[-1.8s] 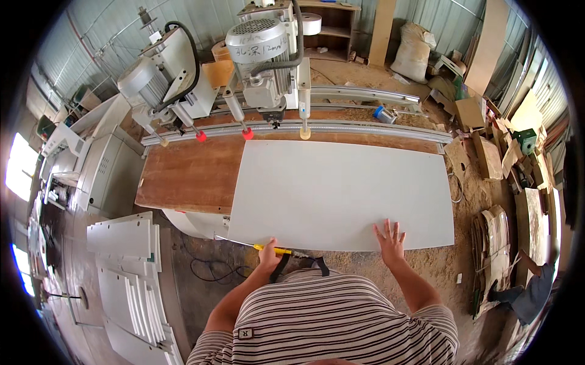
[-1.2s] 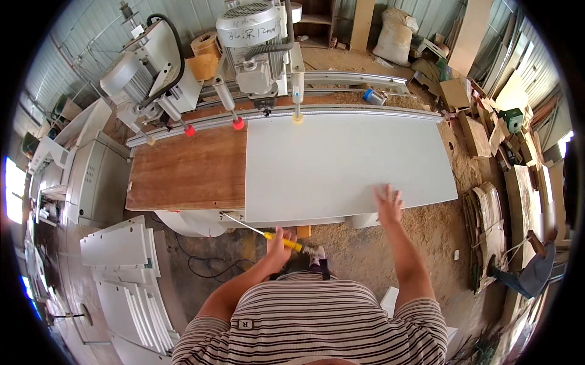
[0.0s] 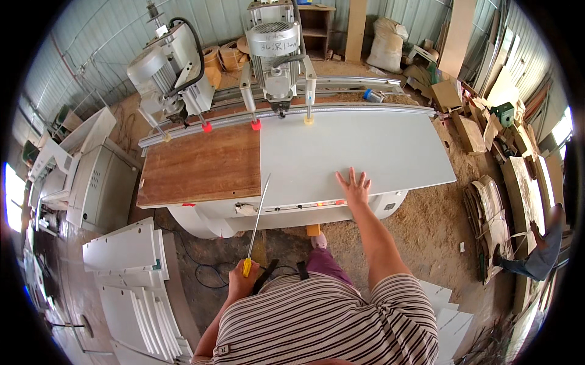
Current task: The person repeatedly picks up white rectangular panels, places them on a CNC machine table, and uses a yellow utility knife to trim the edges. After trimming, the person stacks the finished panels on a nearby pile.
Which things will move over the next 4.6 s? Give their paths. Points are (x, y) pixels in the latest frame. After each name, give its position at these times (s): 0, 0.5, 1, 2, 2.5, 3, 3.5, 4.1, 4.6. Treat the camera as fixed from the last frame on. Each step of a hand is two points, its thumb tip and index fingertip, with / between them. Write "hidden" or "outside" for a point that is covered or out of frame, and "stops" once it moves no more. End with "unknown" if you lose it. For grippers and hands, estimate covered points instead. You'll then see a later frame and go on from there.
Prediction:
yellow air blow gun with long nozzle: (247, 265) (256, 262) (261, 267) (256, 255) (264, 266) (241, 293) (234, 295) (234, 294) (238, 287)
wide white panel: (352, 155) (352, 154) (351, 153) (344, 159) (290, 158) (233, 165) (226, 165) stops
left hand: (256, 265)/(253, 266) (267, 262)/(263, 264) (269, 268)/(267, 274) (266, 253)/(267, 258) (273, 266)/(271, 268) (249, 291)/(249, 293) (241, 293)/(241, 295) (243, 292)/(241, 292) (245, 285)/(247, 286)
right hand: (351, 194)/(340, 171) (347, 196)/(340, 174) (405, 186)/(416, 180) (415, 189)/(410, 192) (336, 199)/(333, 199) (258, 207)/(255, 209) (247, 206)/(243, 209) (249, 207)/(249, 216) (314, 228)/(312, 233)

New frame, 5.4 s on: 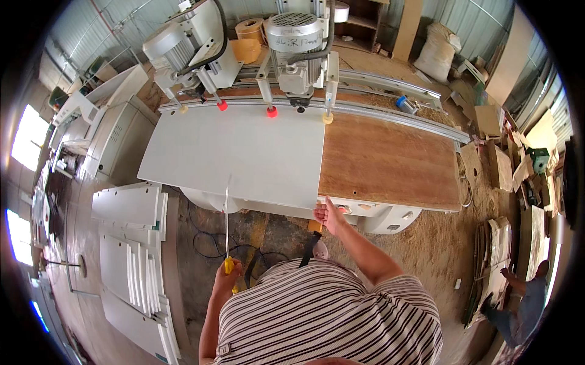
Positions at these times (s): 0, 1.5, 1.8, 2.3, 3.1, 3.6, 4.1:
yellow air blow gun with long nozzle: (229, 265) (199, 308) (184, 323) (206, 361) outside (186, 350) (139, 298)
wide white panel: (234, 155) (194, 232) (171, 247) (164, 308) (146, 334) (135, 329) (135, 329)
left hand: (240, 264)/(240, 265) (206, 307)/(207, 308) (187, 319)/(190, 322) (203, 355)/(206, 354) outside (188, 349)/(188, 349) (141, 294)/(142, 294)
right hand: (327, 198)/(317, 207) (233, 195)/(239, 204) (194, 209)/(201, 216) (149, 276)/(156, 270) (144, 328)/(149, 323) (191, 303)/(196, 302) (211, 259)/(215, 261)

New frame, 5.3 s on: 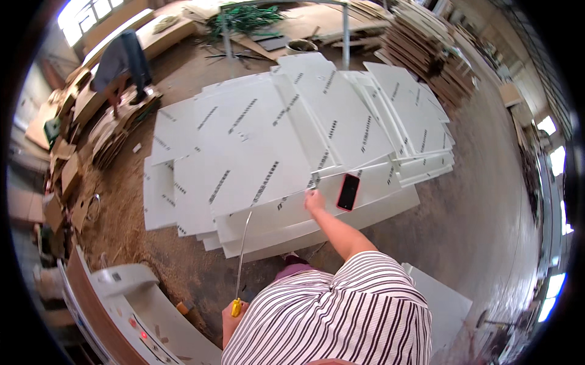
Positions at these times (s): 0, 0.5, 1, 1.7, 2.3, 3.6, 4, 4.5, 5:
yellow air blow gun with long nozzle: (236, 307) (233, 274) (227, 268) (235, 239) (191, 254) outside outside outside (155, 356)
narrow white panel: (335, 111) (336, 114) (300, 142) (264, 138) (229, 145) (94, 360) (121, 361) (120, 347) (108, 338)
left hand: (247, 305)/(245, 309) (245, 273)/(243, 279) (238, 271)/(237, 274) (256, 244)/(243, 237) (207, 245)/(194, 244) outside outside outside (149, 350)/(150, 352)
right hand: (306, 190)/(309, 196) (347, 166)/(345, 167) (289, 221)/(287, 226) (259, 209)/(272, 205) (248, 218)/(242, 231) (86, 325)/(85, 320) (113, 358)/(111, 347) (133, 347)/(130, 349) (119, 322)/(118, 333)

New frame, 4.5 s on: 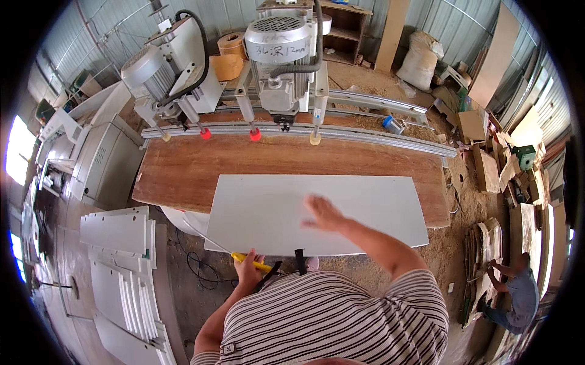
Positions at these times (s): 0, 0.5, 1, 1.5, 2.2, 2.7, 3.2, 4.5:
yellow air blow gun with long nozzle: (245, 260) (276, 231) (241, 257) (228, 267) (240, 267) (243, 278) (242, 269) (211, 289)
narrow white panel: (315, 214) (340, 182) (347, 173) (345, 174) (347, 172) (346, 173) (345, 176) (222, 165)
left hand: (254, 250)/(247, 247) (287, 232)/(285, 229) (250, 259)/(248, 255) (236, 269)/(235, 271) (247, 266)/(246, 267) (252, 278)/(253, 280) (253, 267)/(254, 270) (215, 291)/(216, 288)
right hand: (304, 226)/(307, 203) (343, 222)/(334, 204) (348, 209)/(348, 188) (350, 208)/(358, 185) (346, 208)/(355, 188) (412, 217)/(430, 194) (415, 214)/(431, 189) (275, 200)/(288, 183)

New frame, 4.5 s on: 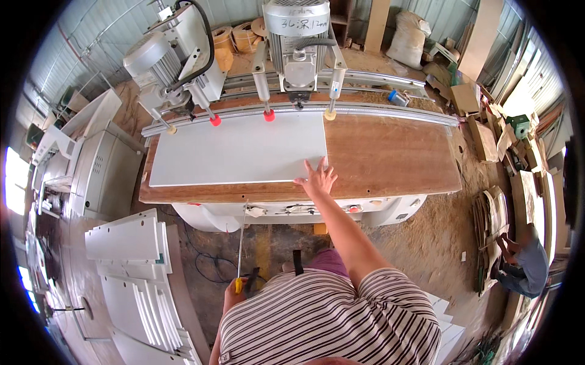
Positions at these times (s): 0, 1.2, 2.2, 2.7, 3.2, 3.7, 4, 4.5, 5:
yellow air blow gun with long nozzle: (239, 284) (238, 275) (265, 232) (271, 224) (231, 307) (200, 313) (160, 295) (160, 287) (183, 293)
narrow white panel: (238, 150) (241, 150) (237, 153) (217, 171) (209, 225) (170, 254) (144, 249) (128, 245) (128, 245)
left hand: (243, 285)/(244, 282) (249, 274)/(250, 274) (274, 229)/(272, 228) (278, 217)/(279, 220) (239, 302)/(240, 302) (201, 306)/(205, 305) (160, 288)/(163, 290) (159, 282)/(163, 285) (184, 291)/(183, 291)
right hand: (296, 180)/(308, 161) (317, 189)/(325, 170) (325, 171)/(327, 176) (302, 186)/(303, 184) (259, 222)/(270, 225) (190, 231)/(200, 230) (151, 224)/(159, 219) (152, 234)/(157, 230) (234, 246)/(244, 243)

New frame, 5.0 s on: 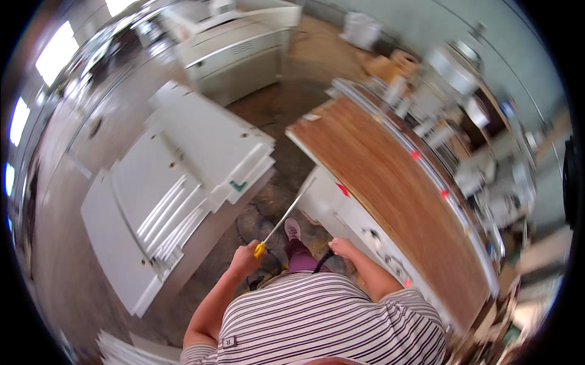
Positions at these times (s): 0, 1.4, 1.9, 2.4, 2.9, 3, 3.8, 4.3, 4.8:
yellow air blow gun with long nozzle: (260, 249) outside outside outside outside outside outside outside outside
left hand: (265, 251)/(260, 247) outside outside outside outside outside outside outside outside
right hand: (328, 246)/(334, 250) outside outside outside outside outside outside outside outside

